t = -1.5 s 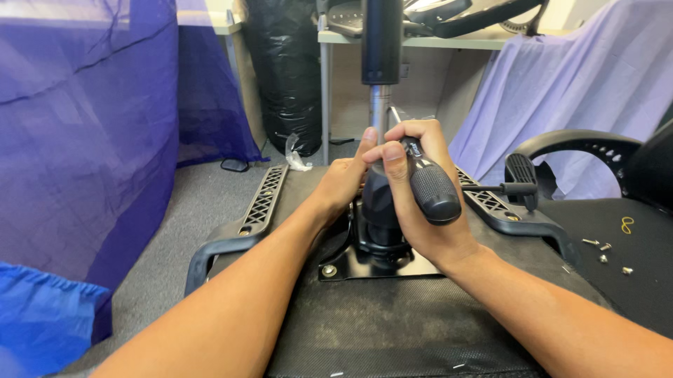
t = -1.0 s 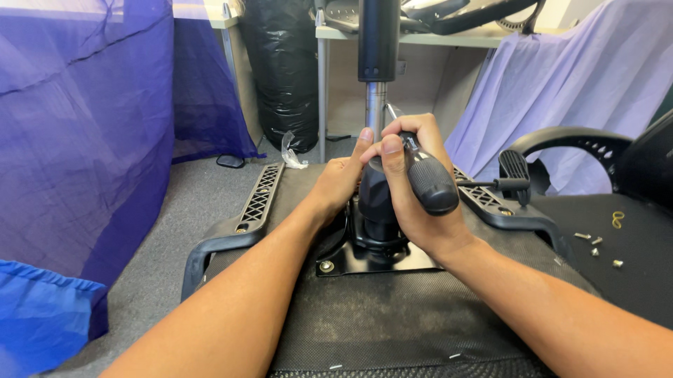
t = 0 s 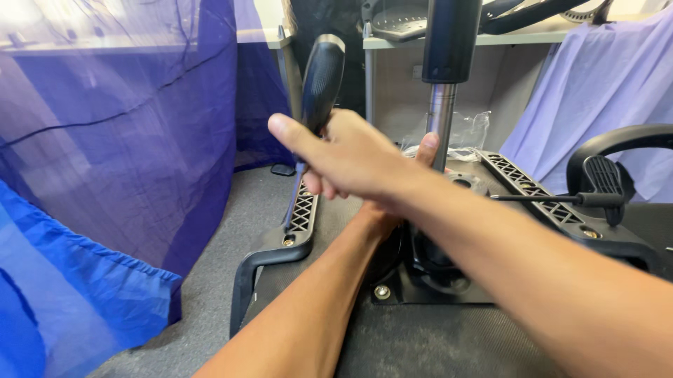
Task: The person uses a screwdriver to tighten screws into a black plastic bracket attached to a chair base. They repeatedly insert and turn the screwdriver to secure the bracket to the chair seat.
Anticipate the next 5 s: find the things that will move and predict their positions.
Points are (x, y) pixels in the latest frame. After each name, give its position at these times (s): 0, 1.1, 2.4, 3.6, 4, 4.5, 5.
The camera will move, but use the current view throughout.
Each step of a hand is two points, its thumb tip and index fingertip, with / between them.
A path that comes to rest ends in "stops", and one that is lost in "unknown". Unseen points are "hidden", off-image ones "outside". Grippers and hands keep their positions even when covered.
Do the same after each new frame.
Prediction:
black-handled screwdriver: (313, 116) (355, 134) (321, 126) (319, 127) (314, 127) (306, 131) (300, 131)
small brass screw: (288, 242) (288, 242) (317, 216) stops
left hand: (438, 151)/(430, 188) (318, 177)/(329, 166) (318, 185)/(330, 186) (316, 186)/(330, 187) (318, 186)/(326, 193) (315, 186)/(320, 190) (317, 192)/(318, 191)
right hand: (274, 122)/(309, 177) (323, 135)/(324, 144) (317, 134)/(314, 127) (310, 140)/(314, 133) (312, 132)/(294, 130) (293, 108)/(304, 102) (313, 97)/(271, 121)

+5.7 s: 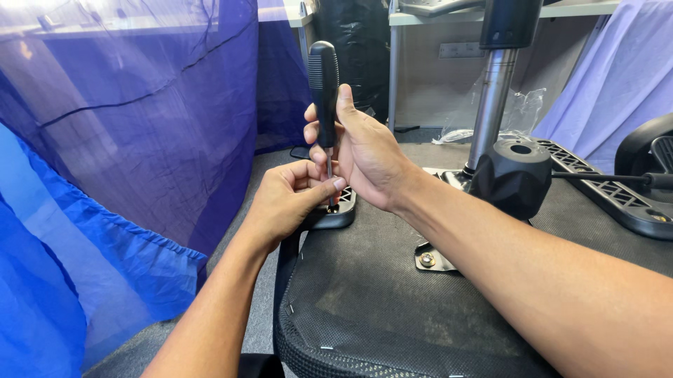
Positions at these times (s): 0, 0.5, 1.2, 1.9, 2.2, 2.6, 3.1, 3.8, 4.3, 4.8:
black-handled screwdriver: (326, 118) (325, 118) (323, 118) (319, 122) (339, 120) (343, 120) (336, 122) (336, 117) (332, 116) (330, 117)
left hand: (339, 183)/(334, 187) (339, 183)/(334, 185) (341, 185)/(339, 186) (341, 185)/(338, 187) (330, 176)/(343, 170) (335, 176)/(345, 177) (338, 180)/(348, 178) (335, 172)/(344, 170) (338, 176)/(340, 174) (336, 171)/(344, 169)
right hand: (348, 84)/(310, 116) (344, 94)/(320, 125) (325, 117)/(320, 121) (333, 112)/(309, 135) (353, 106)/(324, 129) (346, 112)/(338, 121) (340, 115)/(325, 120) (338, 112)/(328, 116) (334, 118)/(334, 119) (329, 125)/(330, 127)

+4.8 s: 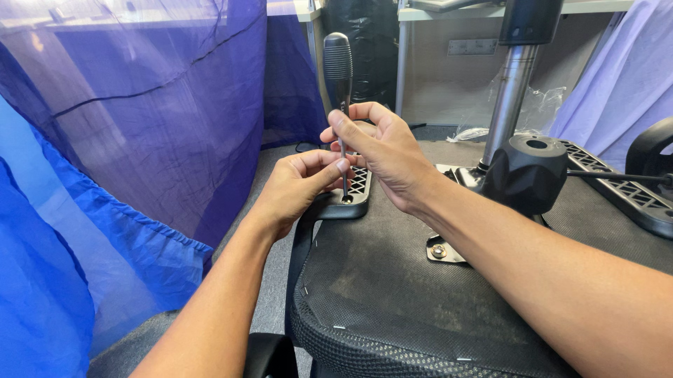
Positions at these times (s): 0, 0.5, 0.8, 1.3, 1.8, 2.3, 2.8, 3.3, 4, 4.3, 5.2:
black-handled screwdriver: (341, 109) (337, 109) (337, 110) (346, 106) (347, 107) (351, 111) (339, 108) (343, 108) (341, 109) (352, 105) (359, 105)
right hand: (340, 116)/(340, 118) (341, 123)/(340, 113) (344, 116)/(327, 125) (360, 112)/(335, 124) (356, 119)/(346, 127) (354, 119)/(350, 125) (353, 113)/(339, 118) (356, 109)/(332, 119) (345, 110)/(324, 119) (342, 114)/(342, 112) (358, 105)/(355, 111)

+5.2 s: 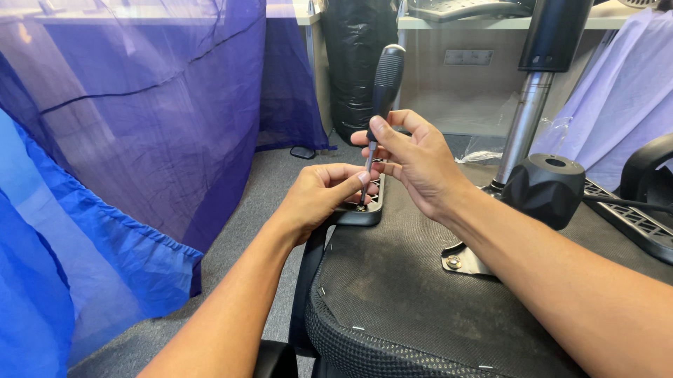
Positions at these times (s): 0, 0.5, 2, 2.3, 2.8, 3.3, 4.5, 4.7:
left hand: (367, 177)/(376, 176) (370, 182)/(369, 183) (376, 185)/(375, 195) (370, 181)/(377, 188) stops
right hand: (380, 118)/(374, 123) (374, 121)/(378, 123) (387, 112)/(363, 126) (376, 121)/(370, 122) (381, 117)/(354, 125) (373, 121)/(357, 120) (387, 115)/(357, 119) (382, 113)/(370, 115)

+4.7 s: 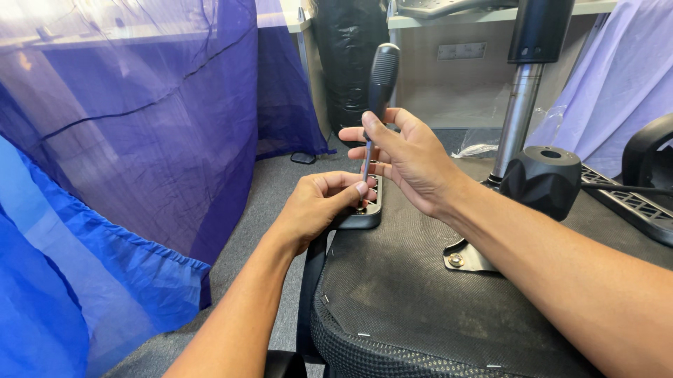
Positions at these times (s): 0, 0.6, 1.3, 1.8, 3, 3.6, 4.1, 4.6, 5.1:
right hand: (374, 115)/(364, 118) (377, 110)/(363, 117) (370, 113)/(352, 114) (380, 103)/(354, 111) (360, 121)/(353, 122) (375, 114)/(353, 122) (359, 125)/(354, 130) (355, 129)/(352, 125) (370, 117)/(352, 125)

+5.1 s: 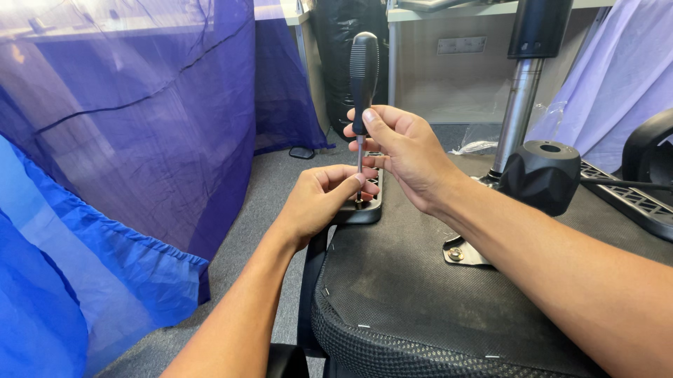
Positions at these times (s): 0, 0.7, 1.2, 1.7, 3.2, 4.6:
black-handled screwdriver: (362, 109) (363, 112) (387, 115) (367, 112) (382, 115) (377, 112)
left hand: (361, 178)/(372, 178) (362, 181)/(369, 181) (364, 189)/(366, 186) (363, 188)/(372, 182) (367, 192)/(368, 189) (359, 203)/(369, 190)
right hand: (367, 111)/(350, 119) (370, 112)/(350, 121) (372, 106)/(379, 108) (373, 109)/(361, 105) (375, 103)/(372, 115) (381, 108)/(369, 99)

